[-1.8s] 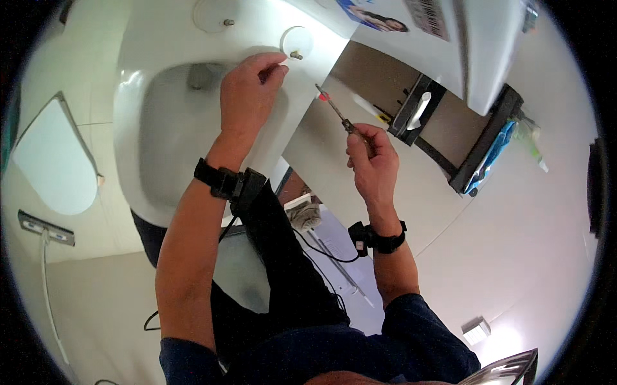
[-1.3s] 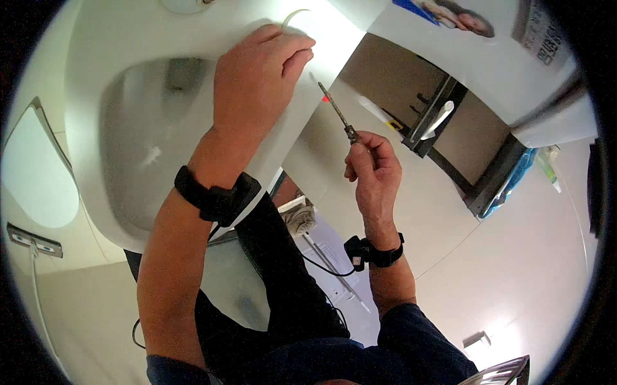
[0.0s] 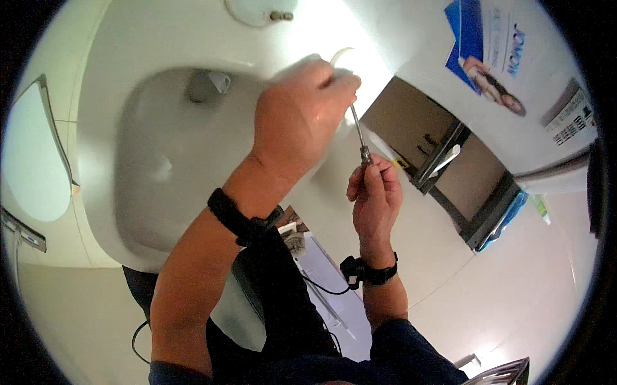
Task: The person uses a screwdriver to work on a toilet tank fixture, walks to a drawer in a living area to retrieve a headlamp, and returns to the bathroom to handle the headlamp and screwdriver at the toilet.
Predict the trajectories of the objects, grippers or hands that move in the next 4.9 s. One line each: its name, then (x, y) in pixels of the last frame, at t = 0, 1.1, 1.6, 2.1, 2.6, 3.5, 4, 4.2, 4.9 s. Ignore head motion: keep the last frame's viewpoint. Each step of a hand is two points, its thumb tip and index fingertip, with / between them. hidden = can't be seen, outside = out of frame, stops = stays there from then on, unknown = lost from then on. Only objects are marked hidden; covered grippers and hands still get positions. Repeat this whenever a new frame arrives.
screwdriver with dark handle: (364, 152) (364, 146) (362, 147) (351, 237) (290, 335) (225, 353) (238, 373) (257, 368) (294, 342)
left hand: (348, 95)/(350, 84) (355, 95)/(348, 88) (349, 91)/(348, 85) (237, 243)/(230, 233) outside/(146, 380) outside outside outside (324, 376)/outside
right hand: (373, 164)/(364, 156) (368, 155)/(362, 149) (367, 160)/(361, 154) (347, 251)/(350, 238) (292, 343)/(294, 330) (227, 359)/(222, 351) (236, 380)/(230, 374) (258, 372)/(247, 368) (298, 344)/(287, 342)

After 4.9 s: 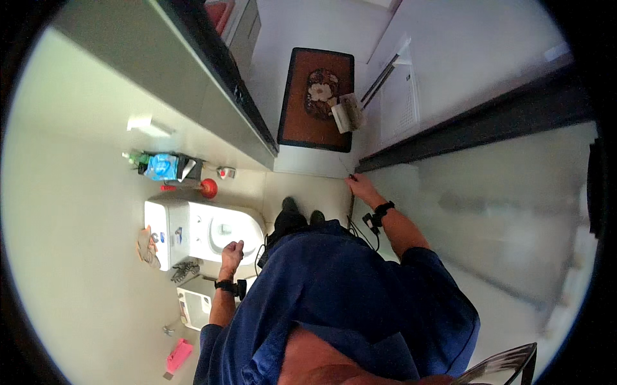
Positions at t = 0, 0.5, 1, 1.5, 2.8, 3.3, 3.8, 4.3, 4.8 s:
screwdriver with dark handle: (351, 176) (368, 143) (342, 64) (339, 26) outside outside outside outside outside
left hand: (241, 238)/(241, 248) (254, 192)/(250, 198) (272, 169)/(270, 171) (266, 101)/(265, 102) (260, 20)/(262, 22) outside (198, 13)/(200, 14) (165, 25)/(166, 26) (141, 38)/(142, 38)
right hand: (345, 178)/(350, 183) (367, 145)/(372, 147) (340, 63)/(346, 67) (335, 26)/(339, 31) outside outside outside outside outside

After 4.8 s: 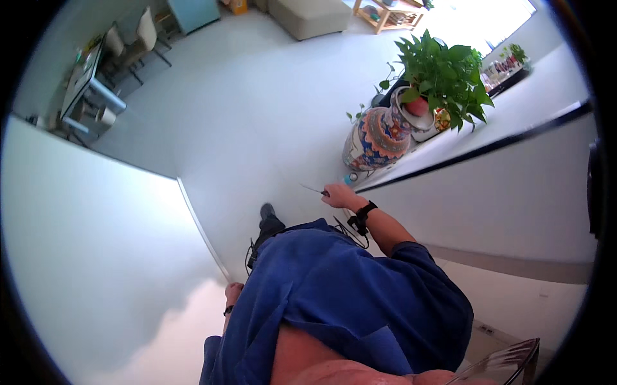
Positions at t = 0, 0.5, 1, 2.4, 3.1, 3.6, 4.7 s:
screwdriver with dark handle: (323, 193) (311, 118) (321, 49) outside outside outside (409, 5)
left hand: (238, 280)/(240, 282) (187, 159)/(187, 160) (212, 101)/(212, 107) (410, 0)/(408, 4) (399, 2)/(396, 0) (406, 1)/outside (408, 8)/(405, 6)
right hand: (323, 195)/(328, 192) (309, 121)/(314, 122) (320, 48)/(323, 53) (410, 2)/(412, 6) (422, 76)/(423, 78) (423, 95)/(423, 96) (426, 62)/(425, 62)

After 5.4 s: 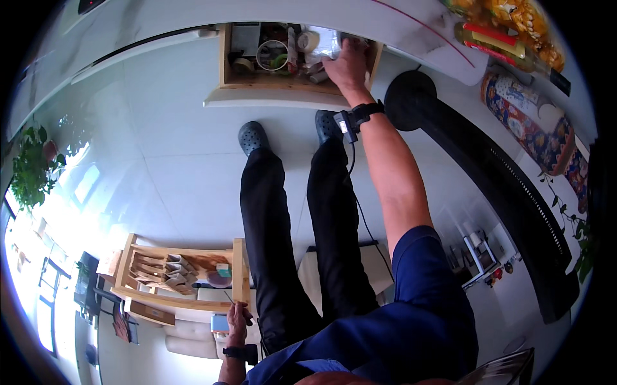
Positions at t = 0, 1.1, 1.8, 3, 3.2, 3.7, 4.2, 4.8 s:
screwdriver with dark handle: (236, 307) (231, 307) (238, 305) (235, 307) (236, 308) (222, 301) (230, 289) (415, 257)
black, blue and orange headlamp: hidden hidden hidden (300, 142) (303, 97) (362, 252) (425, 378) (445, 350)
wooden drawer with white front: (295, 71) (295, 71) (295, 71) (298, 76) (298, 50) (346, 81) (448, 179) (448, 179)
silver foil pouch: (325, 43) (339, 45) (327, 45) (327, 45) hidden hidden hidden hidden
left hand: (237, 300)/(245, 304) (233, 299)/(240, 303) (239, 297)/(247, 301) (235, 299)/(243, 302) (237, 301)/(245, 304) (231, 297)/(236, 296) (252, 294)/(247, 282) (414, 263)/(406, 255)
right hand: (323, 53)/(340, 38) (334, 64)/(347, 58) (309, 69)/(319, 58) (300, 153)/(305, 125) (300, 110)/(315, 88) (362, 276)/(355, 225) (439, 382)/(432, 369) (448, 353)/(455, 341)

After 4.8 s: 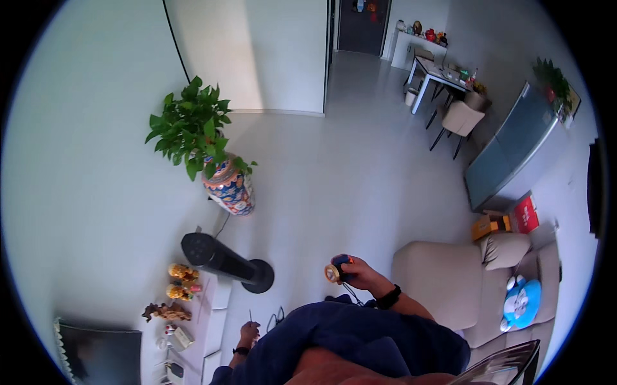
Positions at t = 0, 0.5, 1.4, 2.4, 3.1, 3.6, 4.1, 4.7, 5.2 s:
screwdriver with dark handle: (252, 323) (254, 263) (262, 173) (217, 133) (172, 125) (152, 126) (138, 126) (129, 119) (133, 104)
black, blue and orange headlamp: (339, 269) (389, 240) (332, 114) (265, 90) (198, 81) (165, 81) (150, 80) (147, 78) (160, 71)
left hand: (257, 322)/(259, 324) (272, 271)/(274, 274) (268, 169)/(267, 171) (218, 130)/(220, 132) (170, 125)/(172, 125) (163, 130)/(162, 131) (136, 127)/(137, 127) (133, 117)/(132, 119) (135, 104)/(135, 105)
right hand: (342, 264)/(330, 259) (389, 241)/(389, 239) (328, 112)/(329, 112) (263, 91)/(264, 92) (194, 81)/(194, 82) (164, 81)/(164, 82) (147, 81)/(149, 82) (146, 78)/(148, 77) (158, 72)/(161, 71)

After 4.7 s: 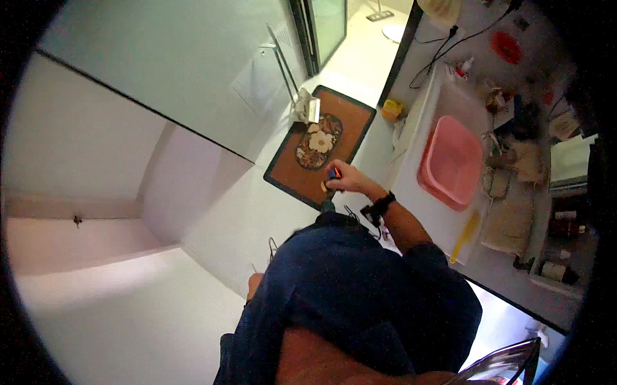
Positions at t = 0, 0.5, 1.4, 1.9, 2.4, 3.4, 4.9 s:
screwdriver with dark handle: (255, 272) (240, 184) (318, 65) (342, 37) (351, 25) (370, 23) (439, 40)
black, blue and orange headlamp: (332, 178) (373, 138) (390, 53) (395, 34) (414, 30) hidden (451, 68)
left hand: (268, 271)/(266, 274) (248, 187)/(248, 189) (323, 67)/(320, 70) (345, 39)/(343, 41) (353, 25)/(349, 27) (368, 20)/(367, 21) (441, 41)/(440, 44)
right hand: (331, 181)/(331, 168) (365, 137)/(371, 131) (389, 51)/(393, 51) (393, 31)/(399, 34) (413, 28)/(421, 32) (376, 48)/(376, 50) (449, 67)/(455, 70)

